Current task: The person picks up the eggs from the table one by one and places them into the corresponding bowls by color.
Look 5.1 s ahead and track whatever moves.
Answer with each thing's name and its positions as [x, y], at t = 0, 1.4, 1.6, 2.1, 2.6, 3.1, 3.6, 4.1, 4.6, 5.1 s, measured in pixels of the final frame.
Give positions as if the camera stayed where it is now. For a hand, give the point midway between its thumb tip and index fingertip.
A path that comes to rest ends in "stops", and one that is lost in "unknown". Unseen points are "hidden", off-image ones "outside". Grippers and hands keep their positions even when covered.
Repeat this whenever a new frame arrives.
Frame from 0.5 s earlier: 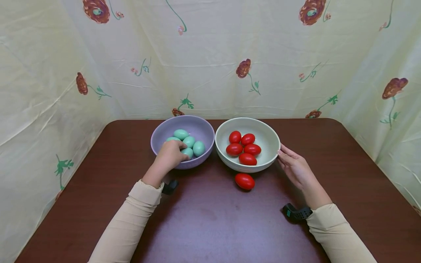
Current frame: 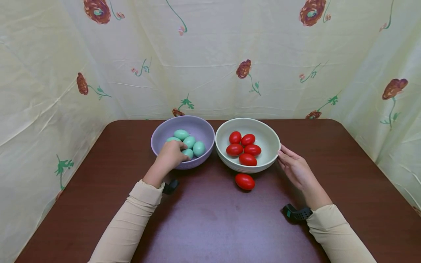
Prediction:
red egg: [245, 182] [245, 182] [245, 182] [245, 183] [245, 183] [244, 186] [243, 187] [241, 185] [239, 182] [235, 157]
left hand: [187, 154] [239, 173] [247, 181] [251, 185] [252, 187] [248, 188] [246, 189] [244, 189] [242, 186] [239, 159]

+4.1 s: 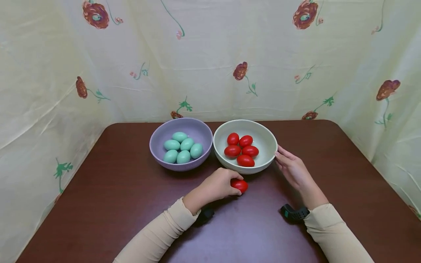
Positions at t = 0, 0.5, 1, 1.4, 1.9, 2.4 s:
red egg: [239, 186] [237, 183] [233, 158] [236, 151] [234, 152] [233, 153]
left hand: [242, 189] [240, 186] [236, 159] [238, 150] [237, 152] [237, 154]

